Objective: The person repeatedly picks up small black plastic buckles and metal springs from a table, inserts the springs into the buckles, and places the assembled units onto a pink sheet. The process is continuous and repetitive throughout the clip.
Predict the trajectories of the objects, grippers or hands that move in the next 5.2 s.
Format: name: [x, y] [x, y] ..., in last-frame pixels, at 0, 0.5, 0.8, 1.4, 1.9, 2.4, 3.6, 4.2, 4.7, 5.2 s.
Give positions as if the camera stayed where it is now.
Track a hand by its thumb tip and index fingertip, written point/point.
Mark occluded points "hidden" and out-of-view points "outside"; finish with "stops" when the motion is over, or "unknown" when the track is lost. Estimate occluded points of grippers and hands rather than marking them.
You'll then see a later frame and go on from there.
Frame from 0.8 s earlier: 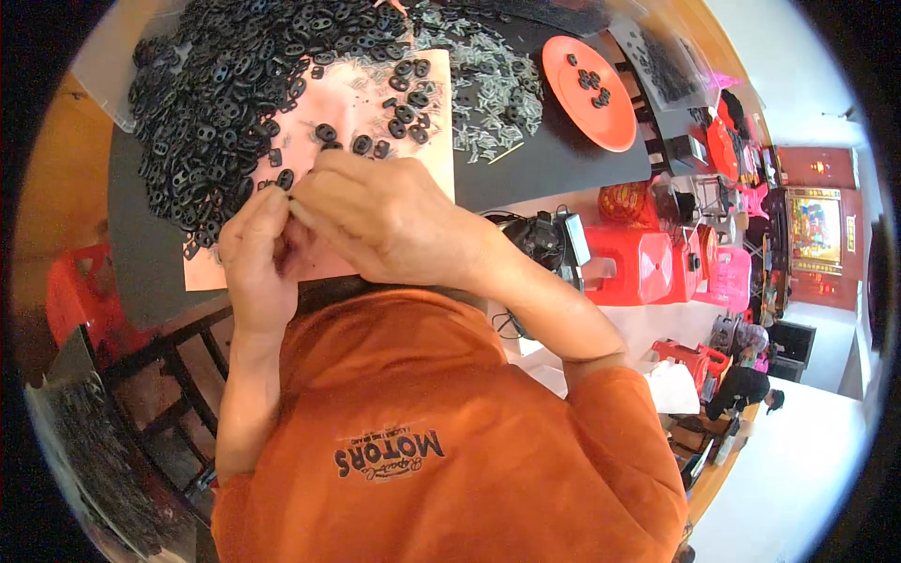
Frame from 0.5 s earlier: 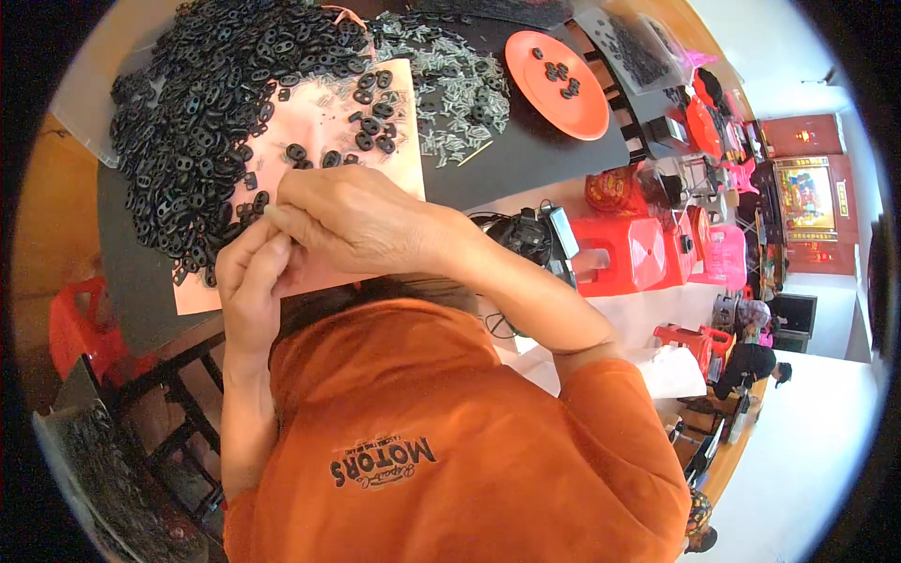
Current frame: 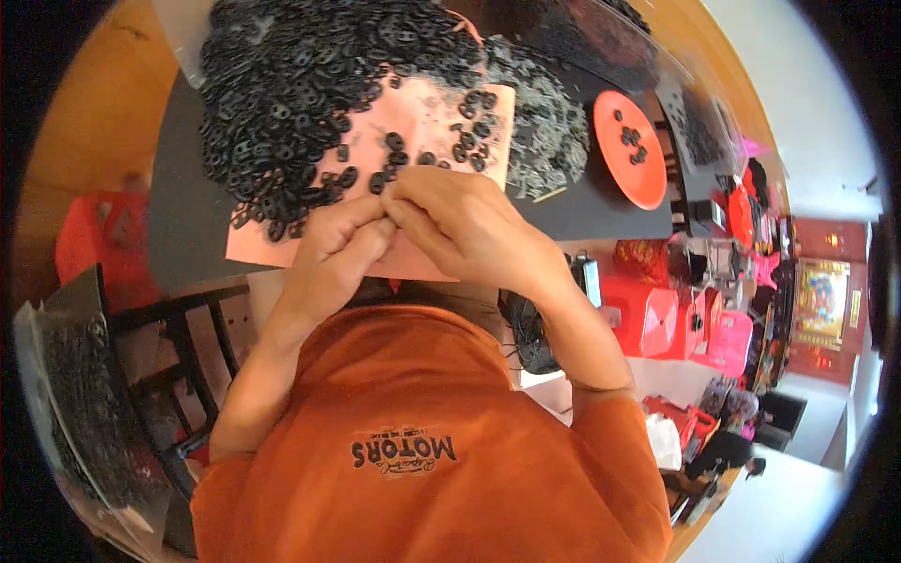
left hand: [385, 223]/[403, 228] [370, 206]/[392, 228] [386, 224]/[402, 233] [394, 227]/[389, 250] [393, 229]/[384, 251] [392, 234]/[378, 256] [390, 224]/[392, 244] stops
right hand: [399, 211]/[411, 206] [386, 229]/[387, 203] [386, 211]/[418, 211] [409, 93]/[416, 89] [403, 97]/[399, 88] [405, 95]/[407, 85] [419, 98]/[418, 89] [410, 99]/[409, 89] [406, 115]/[398, 102] [394, 116]/[396, 108]

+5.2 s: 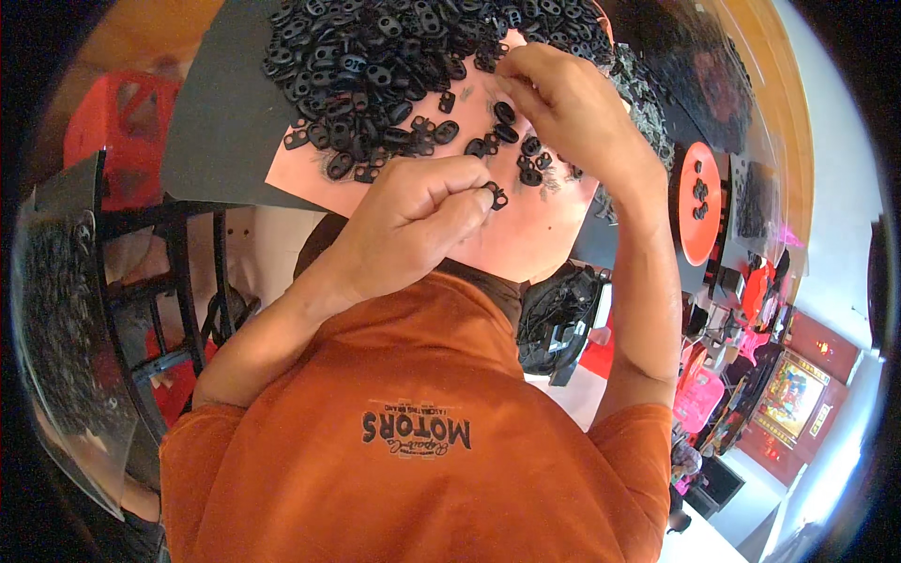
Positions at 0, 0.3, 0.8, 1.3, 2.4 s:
black plastic buckle insert: [496, 196] [496, 196] [498, 189] [499, 179] [535, 141]
left hand: [479, 199]/[477, 219] [481, 199]/[474, 220] [486, 191]/[483, 211] [496, 180]/[491, 206] [516, 147]/[530, 168]
right hand: [512, 82]/[514, 75] [494, 74]/[503, 69] [525, 112]/[528, 113] [538, 129]/[523, 160] [529, 115]/[520, 140]

